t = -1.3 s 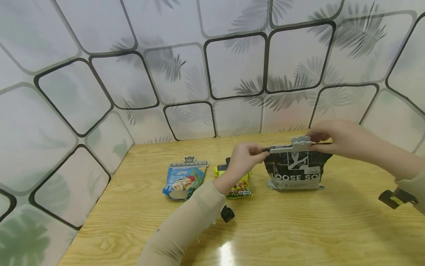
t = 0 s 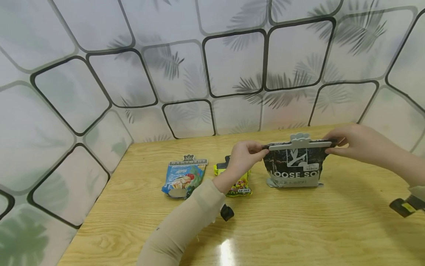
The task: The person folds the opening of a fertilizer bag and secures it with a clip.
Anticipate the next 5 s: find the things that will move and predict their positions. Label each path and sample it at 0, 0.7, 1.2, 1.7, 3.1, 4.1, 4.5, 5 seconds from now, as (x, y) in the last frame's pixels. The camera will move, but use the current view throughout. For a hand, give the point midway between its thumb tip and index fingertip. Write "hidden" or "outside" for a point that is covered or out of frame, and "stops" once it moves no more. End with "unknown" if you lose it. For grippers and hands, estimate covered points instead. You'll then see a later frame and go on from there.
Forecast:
light gray bag clip: (300, 142) (300, 142) (299, 141) (300, 141) (299, 141) (294, 142) (291, 144) (288, 147)
right hand: (324, 148) (325, 151) (325, 150) (322, 146) (320, 151) (316, 154) (312, 156) (310, 159)

